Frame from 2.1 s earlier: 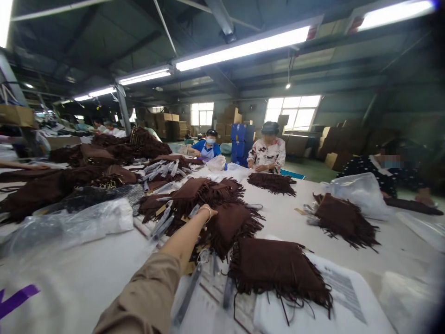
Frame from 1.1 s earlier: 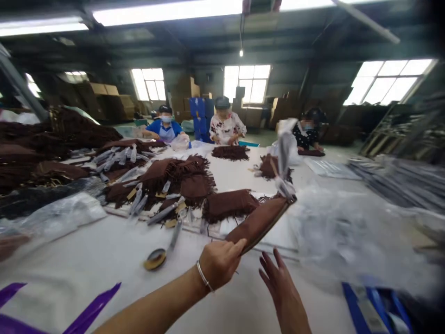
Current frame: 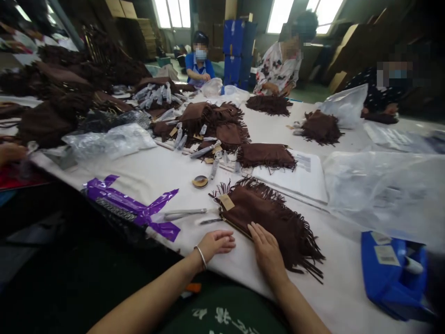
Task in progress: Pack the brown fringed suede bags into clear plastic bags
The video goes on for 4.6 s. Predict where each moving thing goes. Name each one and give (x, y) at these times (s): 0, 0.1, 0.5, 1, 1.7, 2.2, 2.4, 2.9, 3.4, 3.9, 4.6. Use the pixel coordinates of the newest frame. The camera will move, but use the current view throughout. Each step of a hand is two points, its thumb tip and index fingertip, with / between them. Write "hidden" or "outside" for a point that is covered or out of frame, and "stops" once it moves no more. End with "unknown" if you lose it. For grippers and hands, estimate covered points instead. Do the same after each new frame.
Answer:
brown fringed suede bag: (268, 221) (268, 220) (269, 224) (271, 226) (264, 220) (266, 218) (270, 218) (272, 229) (267, 226) (268, 234) (265, 231)
left hand: (233, 239)/(234, 236) (224, 235)/(225, 232) (202, 231)/(203, 224) (220, 239)/(217, 236) (247, 250)/(249, 247) (274, 250)/(284, 244) (287, 247)/(295, 245) (285, 261)/(294, 259) (259, 245)/(266, 243) (211, 225)/(215, 233) (216, 216)/(234, 215)
right hand: (259, 244)/(249, 227) (263, 247)/(253, 231) (260, 244)/(256, 233) (233, 230)/(232, 211) (271, 235)/(266, 222) (344, 258)/(325, 247) (327, 274)/(296, 263) (362, 256)/(321, 231) (279, 240)/(282, 222) (248, 253)/(238, 231) (229, 217)/(230, 205)

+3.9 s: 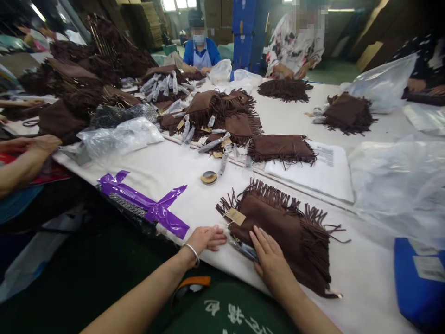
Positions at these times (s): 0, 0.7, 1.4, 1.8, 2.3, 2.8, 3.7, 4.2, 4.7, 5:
brown fringed suede bag: (282, 237) (280, 235) (280, 232) (280, 234) (287, 235) (286, 232) (296, 235) (283, 241) stops
left hand: (220, 226)/(224, 233) (224, 215)/(244, 215) (227, 208)/(251, 213) (228, 193)/(246, 194) (275, 242)/(280, 226) (254, 182)/(259, 195) (276, 253)/(287, 257) (247, 211)/(253, 210) (231, 182)/(231, 179) (276, 213)/(286, 213)
right hand: (259, 255)/(249, 232) (239, 217)/(240, 203) (266, 256)/(248, 233) (268, 259)/(249, 238) (315, 270)/(305, 254) (328, 211)/(313, 219) (339, 251)/(312, 247) (282, 219)/(274, 216) (302, 234)/(304, 216) (298, 232)/(301, 231)

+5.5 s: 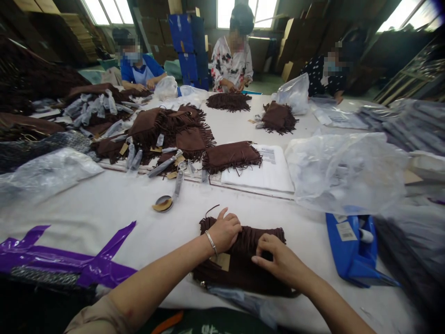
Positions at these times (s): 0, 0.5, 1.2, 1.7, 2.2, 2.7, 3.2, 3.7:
brown fringed suede bag: (245, 259) (248, 259) (241, 256) (242, 257) (244, 259) (245, 258) (246, 259) (243, 243)
left hand: (238, 235)/(241, 234) (241, 252)/(243, 248) (216, 214)/(215, 205) (219, 235)/(223, 235) (216, 214)/(212, 215) (216, 214)/(215, 214) (213, 240)/(215, 242) (174, 219)/(177, 213)
right hand: (255, 259)/(258, 259) (260, 253)/(258, 241) (258, 284)/(248, 264) (256, 272)/(254, 272) (281, 226)/(277, 211) (256, 305)/(245, 278) (285, 239)/(282, 230) (295, 250)/(289, 236)

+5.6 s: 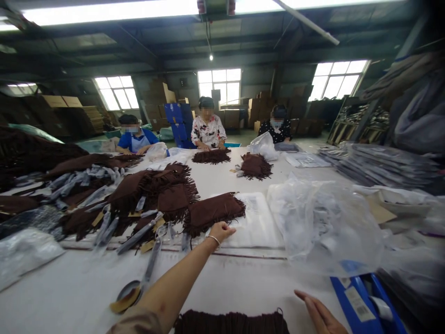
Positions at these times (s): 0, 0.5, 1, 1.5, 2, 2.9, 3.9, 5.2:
brown fringed suede bag: (232, 324) (232, 324) (232, 324) (232, 324) (232, 324) outside outside outside
clear plastic bag with printed text: (243, 221) (237, 232) (232, 240) (241, 260) (239, 262) (228, 307) outside outside
left hand: (235, 229)/(229, 233) (233, 238)/(229, 236) (253, 258)/(253, 256) (188, 264)/(195, 249) (212, 271)/(213, 268) outside outside outside

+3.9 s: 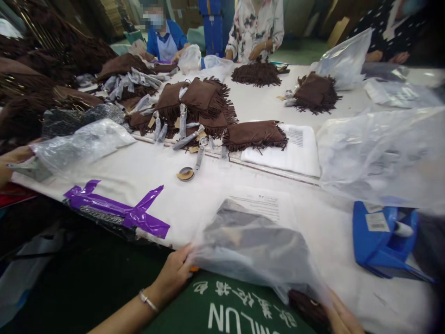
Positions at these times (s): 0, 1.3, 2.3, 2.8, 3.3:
brown fringed suede bag: (257, 249) (254, 209) (258, 202) stops
clear plastic bag with printed text: (256, 241) (260, 227) (262, 220) (260, 225) (263, 230)
left hand: (198, 253)/(205, 247) (288, 271)/(286, 264) unknown
right hand: (322, 291)/(314, 275) (310, 270)/(305, 247) (311, 273)/(309, 252) (308, 273)/(307, 252) (315, 271)/(322, 249)

